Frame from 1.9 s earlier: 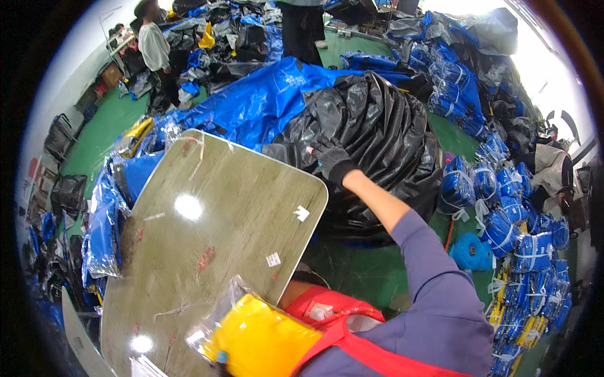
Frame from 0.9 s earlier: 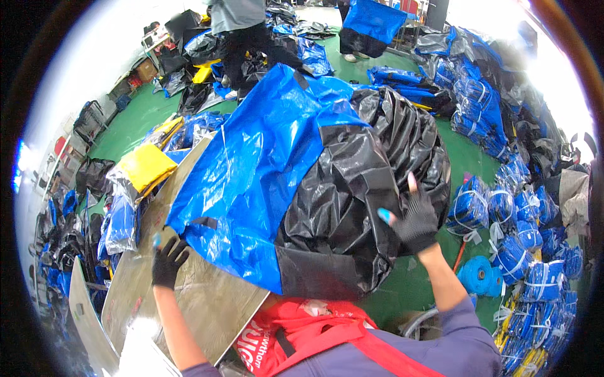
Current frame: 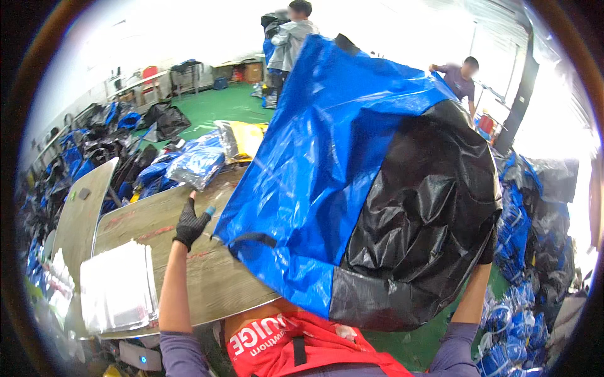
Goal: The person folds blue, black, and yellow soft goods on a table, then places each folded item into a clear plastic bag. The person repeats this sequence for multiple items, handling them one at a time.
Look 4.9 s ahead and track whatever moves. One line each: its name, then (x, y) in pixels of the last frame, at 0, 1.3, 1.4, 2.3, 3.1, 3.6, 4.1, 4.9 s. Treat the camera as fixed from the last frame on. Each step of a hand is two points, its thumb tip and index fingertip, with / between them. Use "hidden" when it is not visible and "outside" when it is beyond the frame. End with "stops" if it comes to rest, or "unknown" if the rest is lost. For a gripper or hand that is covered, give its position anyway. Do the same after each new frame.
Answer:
blue and black tarp bag: (359, 188) (270, 254) (262, 252) (240, 256) (275, 263) (258, 260) (272, 258) (269, 252)
left hand: (212, 209)/(193, 191) (160, 292)/(160, 304) (163, 300)/(162, 306) (220, 306)/(211, 289) (175, 253)/(177, 259) (151, 270)/(149, 276) (177, 357)/(177, 358) (216, 341)/(192, 321)
right hand: (486, 220)/(481, 212) (356, 187)/(353, 189) (356, 192)/(358, 193) (301, 165)/(298, 150) (357, 247)/(367, 241) (360, 207)/(358, 197) (353, 253)/(372, 240) (373, 254)/(385, 229)

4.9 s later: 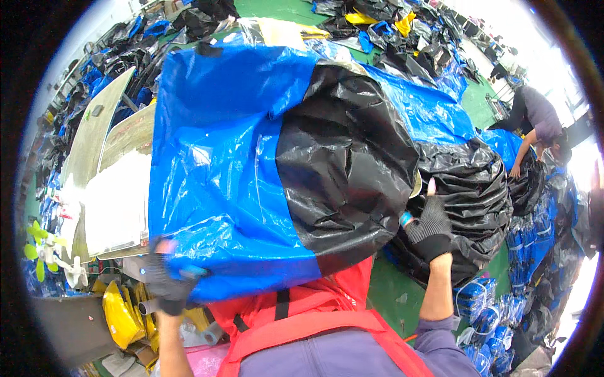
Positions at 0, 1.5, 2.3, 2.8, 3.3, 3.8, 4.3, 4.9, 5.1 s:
blue and black tarp bag: (278, 170) (274, 181) (270, 188) (268, 168) (276, 163) (273, 189) (284, 196) (299, 183) (298, 173)
left hand: (199, 269)/(177, 245) (178, 149)/(177, 153) (159, 155)/(146, 159) (317, 230)/(325, 197) (318, 154)/(324, 128) (118, 143)/(120, 137) (203, 171)/(197, 156) (339, 205)/(353, 181) (343, 191)/(355, 175)
right hand: (403, 205)/(427, 180) (385, 149)/(397, 152) (353, 180)/(350, 157) (313, 65)/(322, 64) (303, 68)/(311, 59) (324, 169)/(307, 170) (320, 165)/(316, 136) (383, 219)/(379, 208) (399, 176)/(404, 170)

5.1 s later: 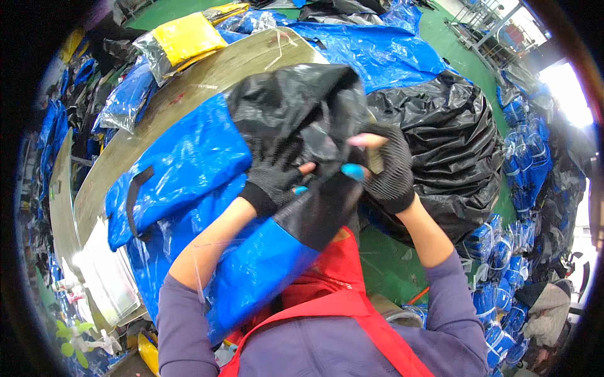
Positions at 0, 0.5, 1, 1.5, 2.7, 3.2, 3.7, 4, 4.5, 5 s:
blue and black tarp bag: (241, 193) (244, 178) (231, 191) (225, 191) (231, 198) (237, 194) (246, 197) (232, 207) (243, 202) (237, 203)
left hand: (303, 185)/(311, 163) (300, 172)/(318, 160) (304, 168)/(303, 137) (294, 197)/(296, 158) (197, 235)/(192, 218) (270, 182)/(268, 153) (284, 228)/(285, 203) (174, 292)/(175, 276) (164, 268)/(162, 273) (181, 237)/(158, 235)
right hand: (357, 165)/(361, 154) (360, 192)/(366, 178) (280, 119)/(288, 112) (289, 139)/(284, 131) (302, 154)/(303, 123) (306, 190)/(294, 150) (261, 151)/(270, 135) (271, 136)/(287, 121) (277, 132)/(301, 122) (281, 136)/(302, 128)

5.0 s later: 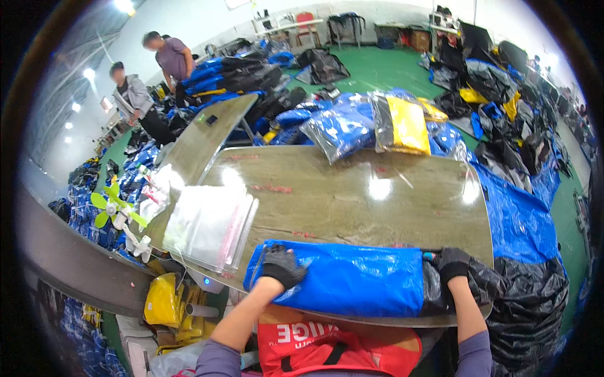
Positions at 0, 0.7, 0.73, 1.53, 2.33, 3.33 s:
blue and black tarp bag: (368, 279) (385, 280) (387, 281) (358, 288) (359, 285) (397, 283)
left hand: (308, 267)/(289, 247) (428, 297)/(429, 258) (428, 300)/(431, 261) (373, 298)/(383, 269) (294, 277)/(297, 262) (417, 295)/(426, 279)
right hand: (428, 255)/(443, 258) (488, 280)/(500, 273) (490, 285)/(500, 279) (382, 305)/(390, 279) (315, 299)/(318, 271) (356, 331)/(357, 318)

